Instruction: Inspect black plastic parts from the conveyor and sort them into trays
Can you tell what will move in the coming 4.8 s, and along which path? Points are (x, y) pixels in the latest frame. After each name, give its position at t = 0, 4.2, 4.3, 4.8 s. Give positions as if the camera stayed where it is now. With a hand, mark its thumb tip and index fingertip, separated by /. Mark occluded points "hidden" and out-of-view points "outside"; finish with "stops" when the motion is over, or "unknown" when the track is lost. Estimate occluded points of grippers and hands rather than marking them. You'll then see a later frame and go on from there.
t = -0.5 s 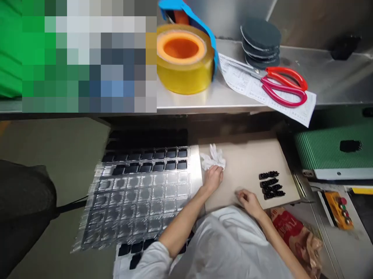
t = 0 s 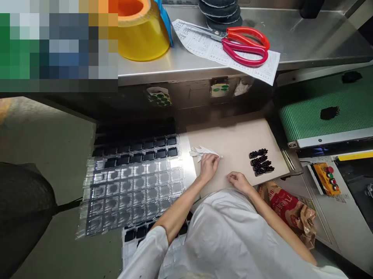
left hand: (218, 158)/(219, 159) (260, 182)/(258, 187) (254, 181)/(250, 184) (213, 162)/(213, 163)
right hand: (228, 179)/(227, 180) (248, 131)/(236, 133) (249, 132)/(242, 133) (226, 170)/(228, 174)

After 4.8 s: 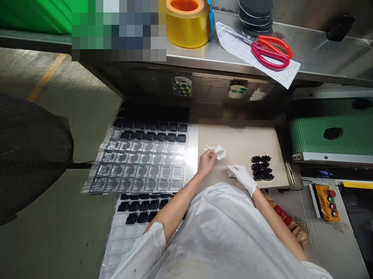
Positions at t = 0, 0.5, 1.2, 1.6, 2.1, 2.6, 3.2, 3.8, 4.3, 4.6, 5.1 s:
black plastic part: (333, 133) (333, 133) (333, 133) (333, 133) (333, 133) (333, 133) (333, 133) (333, 133) (333, 133) (333, 133) (321, 135)
left hand: (216, 156)/(215, 157) (214, 173)/(214, 171) (209, 180)/(213, 181) (207, 172)/(200, 176) unknown
right hand: (227, 166)/(228, 171) (215, 175)/(217, 177) (213, 177)/(214, 178) (208, 184)/(208, 185) (204, 186)/(206, 186) (215, 182)/(216, 185) (265, 160)/(267, 163) (298, 157)/(298, 164) (305, 160)/(301, 165) (316, 139)/(316, 143) (325, 138)/(320, 133)

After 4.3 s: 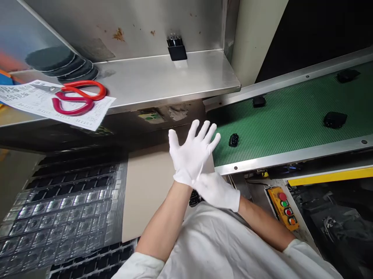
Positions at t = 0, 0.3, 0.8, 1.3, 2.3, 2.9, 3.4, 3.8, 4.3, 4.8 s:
black plastic part: (234, 140) (234, 140) (232, 141) (215, 155) (138, 214) (148, 217) (170, 212) (160, 211) (144, 210) (181, 202)
black plastic part: (259, 102) (259, 102) (259, 102) (231, 122) (102, 218) (134, 214) (149, 202) (134, 210) (138, 204) (141, 210)
left hand: (176, 125)/(203, 120) (192, 128)/(195, 128) (250, 109)/(254, 94) unknown
right hand: (193, 184)/(195, 190) (217, 151)/(223, 153) (239, 143)/(238, 137) (222, 148)/(233, 141) (136, 217)/(150, 192) (155, 215)/(151, 201) (172, 212)/(170, 196) (161, 214)/(161, 193) (157, 209)/(144, 196) (181, 208)/(184, 191)

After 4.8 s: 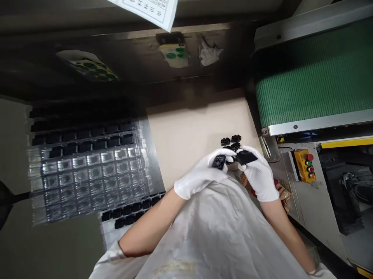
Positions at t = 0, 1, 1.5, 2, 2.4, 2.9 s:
black plastic part: (246, 157) (236, 155) (236, 153) (239, 133) (234, 130) (236, 132)
black plastic part: (219, 162) (205, 170) (199, 159) (214, 143) (218, 139) (217, 143)
left hand: (229, 175)/(236, 156) (220, 198)/(221, 161) (213, 174)/(221, 151) unknown
right hand: (246, 162)/(245, 147) (234, 161)/(231, 146) (243, 155)/(233, 143) (238, 132)/(241, 125) (235, 132)/(229, 126) (237, 134)/(231, 127)

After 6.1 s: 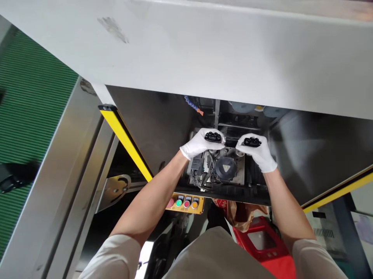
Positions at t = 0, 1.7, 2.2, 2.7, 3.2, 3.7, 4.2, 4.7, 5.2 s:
black plastic part: (213, 137) outside outside outside stops
black plastic part: (252, 142) hidden outside outside stops
black plastic part: outside outside outside outside outside outside (217, 125) (219, 130) (229, 129)
black plastic part: outside outside outside outside outside outside (255, 131) (258, 136) (243, 132)
left hand: (226, 150)/(224, 142) outside outside outside outside outside (233, 125)/(226, 125) (236, 136)/(228, 134) (229, 125)/(227, 128)

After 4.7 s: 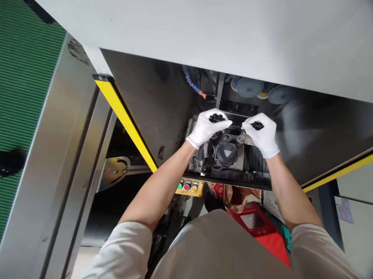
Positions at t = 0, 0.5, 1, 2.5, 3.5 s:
black plastic part: (216, 118) (226, 118) (218, 126) hidden hidden
black plastic part: (256, 125) (241, 121) (248, 136) hidden hidden
dark trimming tool: hidden hidden hidden (159, 246) outside
left hand: (234, 124)/(225, 122) (226, 113)/(224, 117) (189, 169)/(193, 169) outside outside
right hand: (244, 124)/(246, 126) (236, 117)/(241, 128) (217, 172)/(215, 168) (148, 248)/(152, 239) outside

